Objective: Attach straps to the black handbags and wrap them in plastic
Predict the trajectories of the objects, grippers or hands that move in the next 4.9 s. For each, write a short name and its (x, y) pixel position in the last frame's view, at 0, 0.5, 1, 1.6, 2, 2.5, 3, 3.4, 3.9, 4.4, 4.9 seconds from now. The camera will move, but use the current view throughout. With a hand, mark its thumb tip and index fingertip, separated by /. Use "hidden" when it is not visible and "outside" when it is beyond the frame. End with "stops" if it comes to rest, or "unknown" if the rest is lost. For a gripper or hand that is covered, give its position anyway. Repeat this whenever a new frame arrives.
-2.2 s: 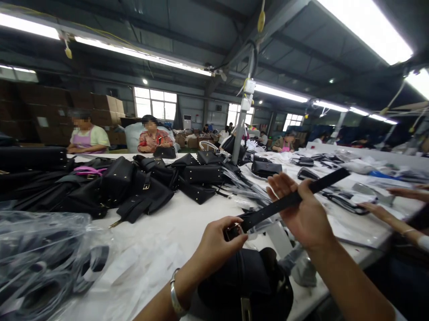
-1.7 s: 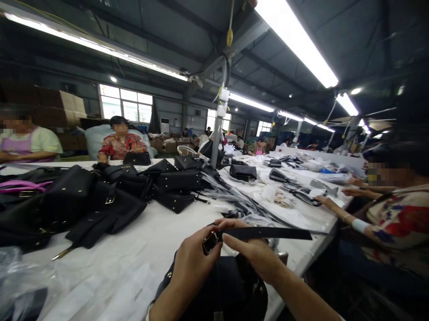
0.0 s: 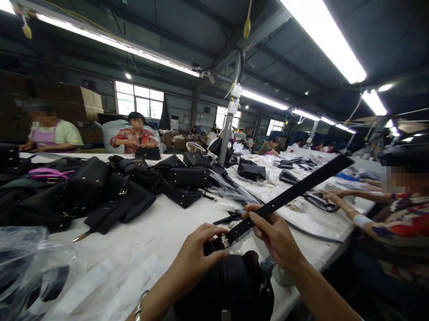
black handbag: (228, 291) (228, 291) (228, 291) (228, 291) (228, 291) (228, 291) (232, 300) (235, 303) (233, 303) (227, 301) (226, 305)
black buckled strap with plastic-wrapped handle: (251, 221) (247, 227) (231, 245) (217, 247) (205, 241) (205, 234) (222, 250) (218, 247) (230, 228) (234, 235) (200, 258)
left hand: (228, 252)/(230, 232) (213, 255)/(216, 238) (212, 255)/(213, 241) (204, 250)/(203, 240) (139, 250)/(135, 250) (197, 254)/(196, 233) (213, 272)/(210, 254) (221, 269)/(217, 254) (214, 272)/(213, 255) (204, 265)/(200, 248) (206, 269)/(201, 255)
right hand: (251, 211)/(247, 207) (313, 195)/(307, 199) (241, 237)/(252, 255) (216, 258)/(208, 247) (221, 249)/(216, 240) (210, 241)/(205, 233) (228, 255)/(219, 249) (223, 253)/(225, 260) (231, 181)/(228, 182) (226, 196)/(228, 207) (203, 253)/(220, 271)

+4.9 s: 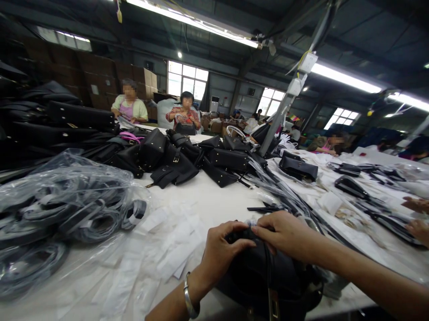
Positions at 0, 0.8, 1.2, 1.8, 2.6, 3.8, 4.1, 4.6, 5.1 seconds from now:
black handbag: (268, 279) (267, 280) (265, 280) (270, 287) (277, 278) (253, 278) (253, 297) outside outside
black buckled strap with plastic-wrapped handle: (249, 232) (250, 232) (247, 234) (240, 237) (242, 228) (253, 218) (251, 228) (258, 242) (274, 252)
left hand: (253, 243)/(249, 230) (250, 250)/(250, 234) (244, 246)/(249, 228) (241, 245)/(239, 230) (218, 236)/(222, 221) (232, 236)/(234, 232) (230, 258)/(234, 251) (236, 268)/(237, 262) (236, 270)/(239, 264)
right hand: (254, 228)/(270, 249) (258, 235)/(272, 251) (251, 244)/(250, 230) (253, 245)/(249, 239) (262, 224)/(247, 223) (239, 233)/(248, 245) (236, 250)/(237, 258) (241, 273)/(235, 262) (241, 274)/(234, 264)

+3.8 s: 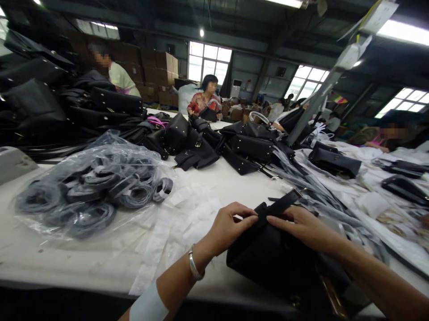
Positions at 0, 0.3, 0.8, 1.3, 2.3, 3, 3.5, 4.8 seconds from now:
black handbag: (282, 260) (281, 277) (291, 302) (294, 307) (308, 304) outside outside outside
black buckled strap with plastic-wrapped handle: (282, 205) (278, 215) (286, 229) (304, 241) (345, 259) (376, 233) (416, 248) outside
left hand: (257, 219)/(259, 216) (254, 239)/(258, 234) (260, 249)/(261, 244) (260, 250)/(263, 246) (272, 233)/(272, 222) (333, 243)/(326, 250) (367, 273)/(331, 267) (359, 248)/(347, 255)
right hand: (265, 217)/(273, 231) (261, 233)/(260, 241) (265, 254)/(258, 244) (265, 256)/(256, 246) (277, 259)/(262, 245) (379, 225)/(341, 202) (401, 228)/(372, 221) (355, 279)/(313, 242)

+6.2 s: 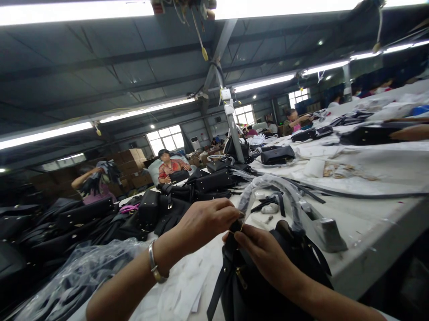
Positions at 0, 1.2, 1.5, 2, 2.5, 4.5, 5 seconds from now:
black handbag: (271, 281) (258, 285) (259, 286) (252, 292) (261, 284) (251, 251) (254, 250)
black buckled strap with plastic-wrapped handle: (265, 183) (252, 188) (253, 188) (245, 196) (245, 201) stops
left hand: (232, 219)/(236, 221) (230, 224)/(235, 229) (232, 235)/(230, 223) (222, 226)/(236, 229) (218, 236)/(227, 229) (220, 282)/(227, 277) (233, 267)/(230, 259)
right hand: (234, 231)/(226, 240) (235, 233)/(233, 217) (234, 212)/(232, 199) (236, 213)/(227, 201) (252, 187)/(241, 187) (248, 301)/(248, 304) unknown

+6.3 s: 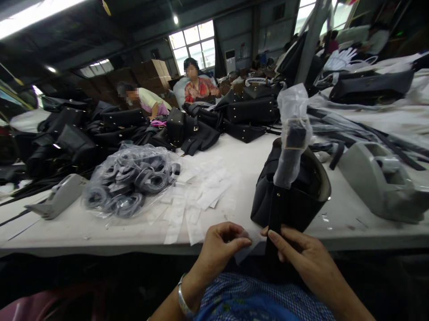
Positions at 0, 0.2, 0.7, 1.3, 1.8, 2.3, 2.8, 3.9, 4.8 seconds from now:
black handbag: (292, 192) (290, 189) (287, 189) (287, 188) (288, 189) (286, 185) (286, 179) (282, 184) (288, 187)
black buckled strap with plastic-wrapped handle: (294, 134) (301, 130) (297, 130) (297, 128) (298, 128) (291, 128) (281, 130) (277, 132) (290, 131)
small clear plastic sleeve: (248, 245) (243, 251) (241, 258) (241, 261) (246, 258) (261, 226) (264, 217) (263, 204) (265, 220)
left hand: (252, 242)/(245, 238) (247, 251)/(238, 245) (245, 259)/(240, 247) (247, 257)/(244, 247) (252, 246)/(250, 242) (262, 208)/(263, 209) (257, 197)/(258, 193) (260, 218)/(270, 208) (254, 243)/(257, 224)
right hand: (268, 235)/(263, 239) (269, 232)/(262, 228) (264, 225)/(259, 218) (261, 225)/(256, 218) (263, 225)/(256, 218) (276, 218)/(270, 220) (267, 204)/(268, 207) (265, 198)/(267, 218) (272, 198)/(263, 206)

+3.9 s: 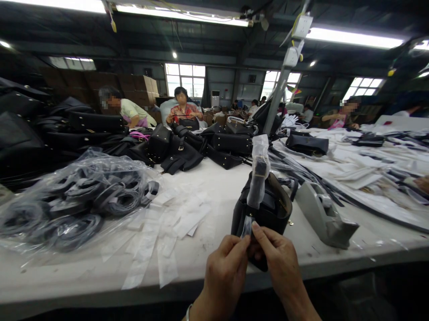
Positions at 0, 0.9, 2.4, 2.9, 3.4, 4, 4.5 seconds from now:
black handbag: (263, 212) (266, 215) hidden hidden (263, 223) (268, 214) (265, 215)
black buckled strap with plastic-wrapped handle: (260, 168) (268, 168) hidden hidden (263, 178) (272, 176) (274, 177)
small clear plastic sleeve: (247, 232) (247, 249) hidden hidden (248, 242) (252, 239) (253, 242)
piece of clear tape: hidden hidden hidden (358, 217) (342, 247) (258, 237) (257, 240)
left hand: (244, 247)/(253, 236) (236, 276)/(240, 254) unknown
right hand: (250, 226)/(250, 247) (255, 225)/(245, 233) (345, 206)/(342, 215) (368, 212)/(356, 214) (337, 244)/(336, 247) (257, 239)/(255, 245) (259, 240)/(256, 246)

